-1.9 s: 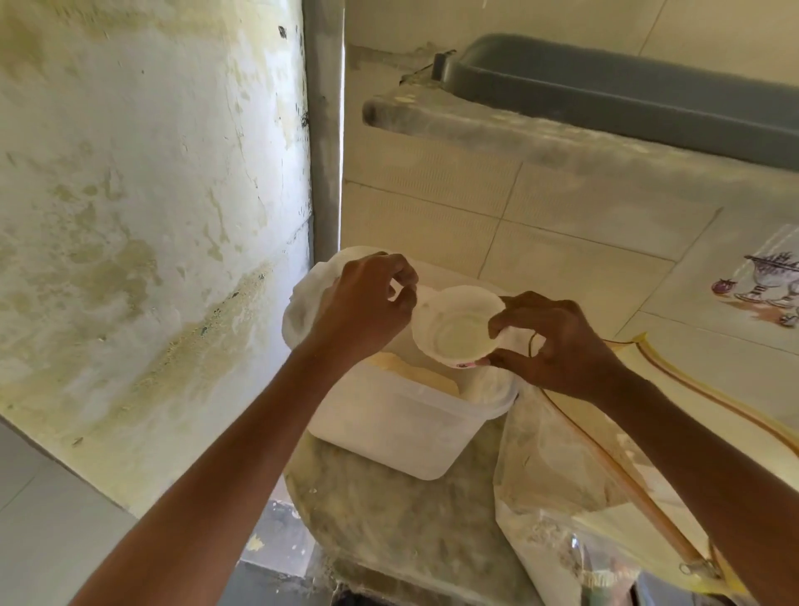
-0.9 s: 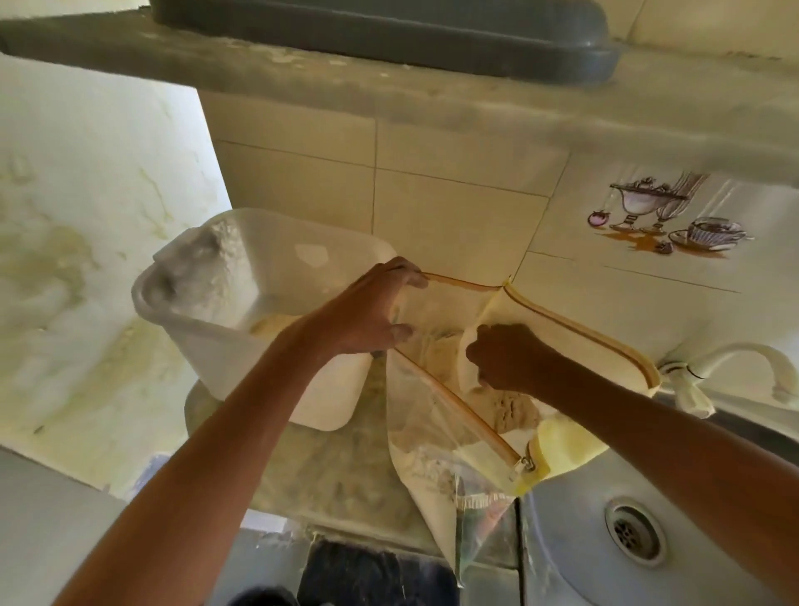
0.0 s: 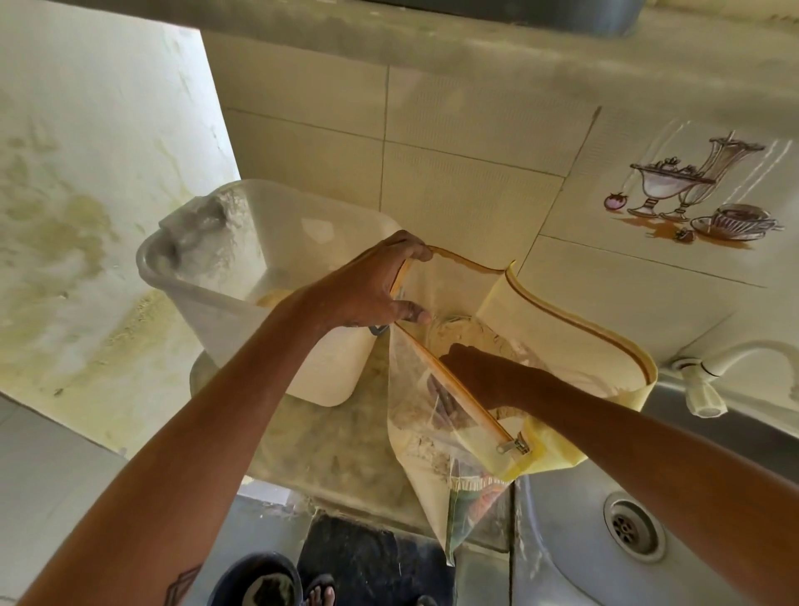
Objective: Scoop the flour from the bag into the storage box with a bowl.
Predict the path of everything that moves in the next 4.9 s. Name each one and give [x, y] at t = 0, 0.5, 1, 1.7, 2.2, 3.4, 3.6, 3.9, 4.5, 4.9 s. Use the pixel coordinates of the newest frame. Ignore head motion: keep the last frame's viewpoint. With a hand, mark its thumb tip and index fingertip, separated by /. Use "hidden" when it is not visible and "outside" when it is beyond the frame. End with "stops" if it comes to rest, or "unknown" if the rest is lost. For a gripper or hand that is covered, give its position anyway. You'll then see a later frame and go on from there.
small white bowl with pink floral pattern: [449, 397] [452, 397] [434, 399] [455, 338] [453, 311] [297, 277] [302, 292] [304, 290] [309, 298] [323, 310]
left hand: [427, 314]/[429, 252] [429, 316]/[430, 252] [428, 318]/[432, 255] [425, 282]/[432, 259] [359, 241]/[362, 223] [239, 244]/[243, 214] [243, 244]/[246, 215] [242, 243]/[244, 217] [243, 243]/[244, 222] [242, 243]/[241, 224]
right hand: [446, 387]/[443, 382] [451, 396]/[451, 404] [441, 391]/[435, 385] [474, 359]/[478, 341] [485, 330]/[489, 310] [306, 280]/[327, 277] [302, 285]/[324, 282] [303, 290]/[326, 284] [304, 299]/[324, 288] [304, 305]/[325, 291]

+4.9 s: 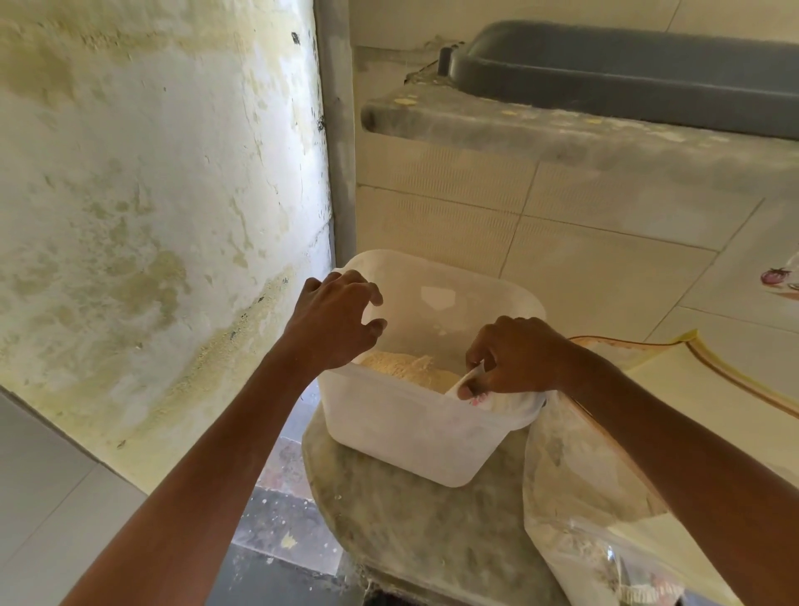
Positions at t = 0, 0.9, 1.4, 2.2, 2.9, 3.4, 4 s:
small white bowl with pink floral pattern: [468, 387] [513, 331] [714, 422] [601, 433] [580, 414] [622, 428] [691, 414]
clear flour bag with yellow zippered top: [643, 475] [643, 475] [643, 475] [658, 496] [658, 492] [658, 496] [654, 489]
left hand: [384, 315]/[378, 295] [411, 313]/[408, 294] [614, 378]/[609, 373] [582, 394]/[610, 349] [592, 397]/[607, 344] [611, 396]/[610, 358] [575, 341]/[579, 323]
right hand: [453, 383]/[463, 365] [542, 350]/[550, 332] [756, 426]/[749, 410] [590, 425]/[591, 394] [579, 418]/[606, 396] [631, 461]/[650, 448] [720, 450]/[731, 428]

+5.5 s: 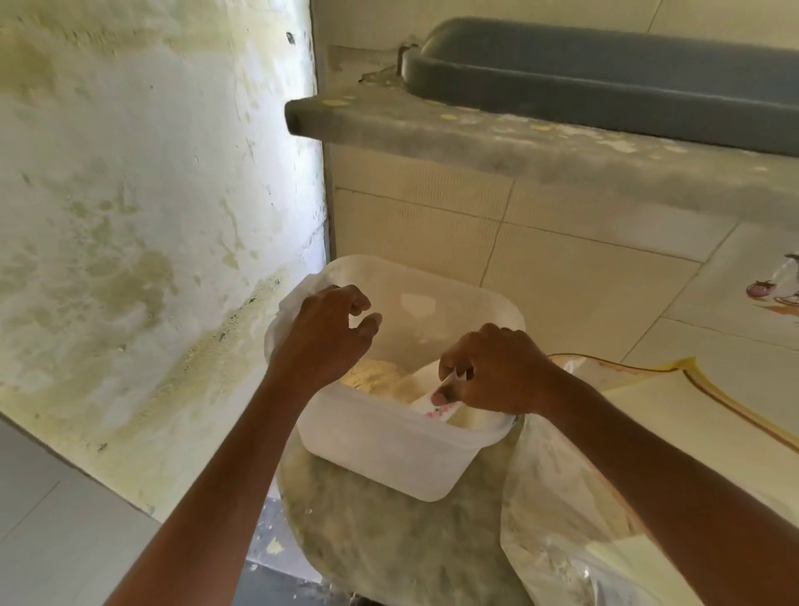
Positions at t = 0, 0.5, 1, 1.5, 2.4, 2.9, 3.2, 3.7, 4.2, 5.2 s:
small white bowl with pink floral pattern: [432, 392] [431, 399] [471, 339] [680, 446] [559, 445] [574, 495] [587, 500] [567, 497] [580, 465] [635, 396]
clear flour bag with yellow zippered top: [624, 494] [624, 494] [624, 494] [624, 494] [624, 509] [630, 506] [642, 510] [635, 511] [610, 499] [596, 478]
left hand: [374, 311]/[369, 304] [378, 312]/[371, 306] [385, 302]/[384, 297] [587, 395]/[587, 386] [536, 419]/[573, 348] [535, 419]/[569, 348] [539, 407]/[570, 342] [552, 411]/[574, 347] [563, 413]/[595, 369] [455, 331]/[464, 311]
right hand: [429, 397]/[438, 379] [426, 402]/[439, 384] [499, 366]/[506, 346] [731, 448]/[715, 434] [605, 480]/[600, 478] [568, 488]/[562, 485] [583, 491]/[587, 511] [586, 488]/[577, 493] [615, 472]/[610, 469] [692, 395]/[684, 384]

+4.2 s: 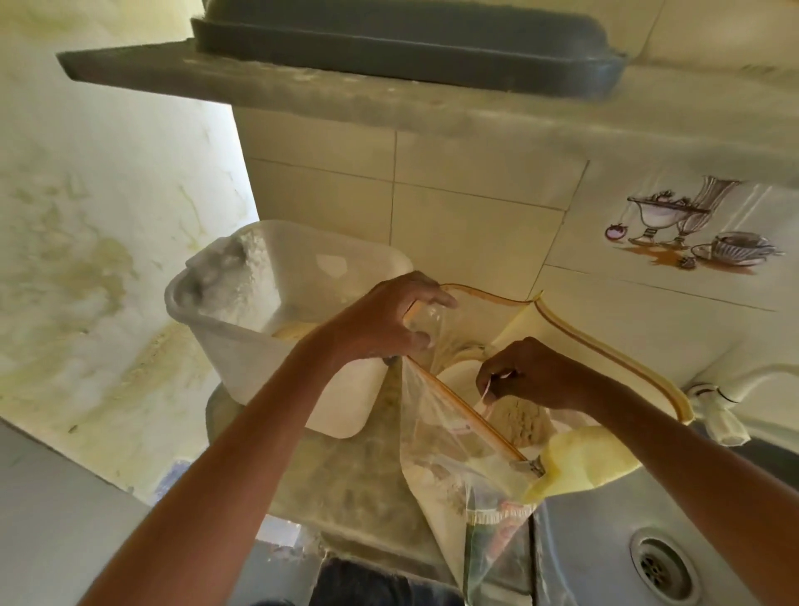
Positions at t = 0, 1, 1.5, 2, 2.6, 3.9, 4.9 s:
small white bowl with pink floral pattern: [459, 392] [470, 318] [328, 287] [320, 319] [329, 334] [499, 318] [465, 372]
left hand: [429, 343]/[456, 304] [341, 279]/[349, 261] [260, 264]/[264, 249] [252, 260]/[256, 255] [254, 261]/[257, 259] [441, 305]/[439, 296] [429, 328]/[448, 294]
right hand: [488, 397]/[482, 393] [516, 314]/[506, 304] [341, 292]/[352, 283] [320, 321]/[336, 312] [320, 325]/[332, 314] [527, 339]/[539, 319] [492, 394]/[482, 390]

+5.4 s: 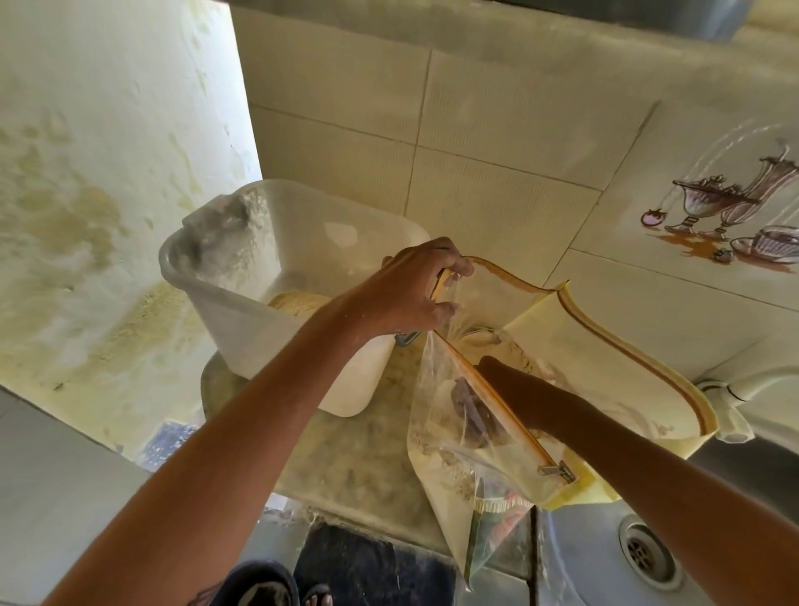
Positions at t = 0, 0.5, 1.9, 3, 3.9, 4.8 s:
small white bowl with pink floral pattern: [473, 383] [470, 414] [475, 367] [363, 252] [335, 305] [318, 296]
left hand: [456, 312]/[469, 273] [463, 316]/[472, 277] [458, 301]/[469, 274] [282, 230]/[284, 218] [284, 232]/[275, 216] [288, 236]/[281, 223]

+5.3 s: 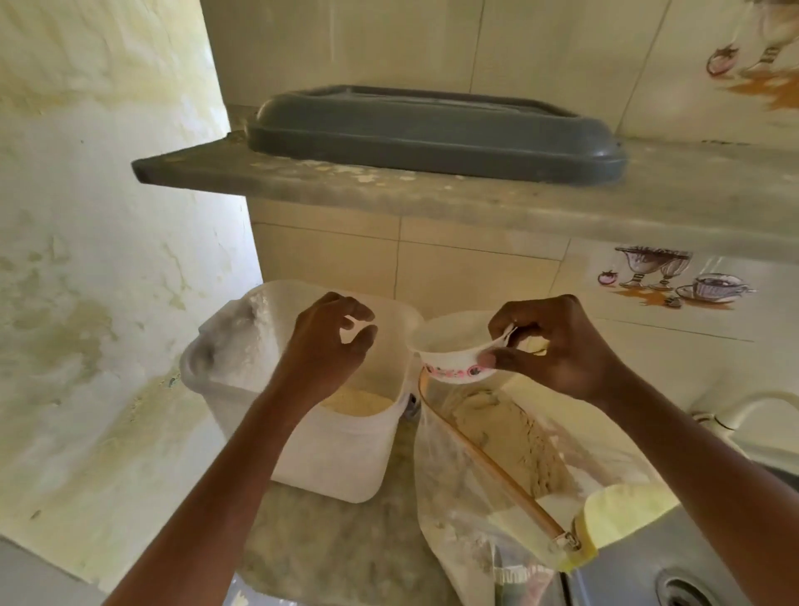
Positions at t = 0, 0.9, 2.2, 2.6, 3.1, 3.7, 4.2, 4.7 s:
small white bowl with pink floral pattern: [458, 346] [490, 424] [484, 410] [482, 414] [509, 423] [466, 377] [343, 370] [348, 367]
clear flour bag with yellow zippered top: [524, 481] [519, 494] [529, 498] [524, 494] [516, 484] [505, 473] stops
left hand: [373, 329]/[374, 324] [443, 384]/[462, 355] [454, 385]/[467, 351] [453, 386]/[466, 354] [456, 375]/[469, 353] [352, 330]/[352, 325] [279, 334]/[272, 327] [274, 329]/[266, 329]
right hand: [477, 353]/[489, 337] [490, 429]/[489, 407] [476, 417]/[492, 420] [487, 441]/[500, 434] [517, 463]/[536, 442] [486, 413]/[496, 386] [342, 373]/[361, 360] [347, 369]/[361, 356]

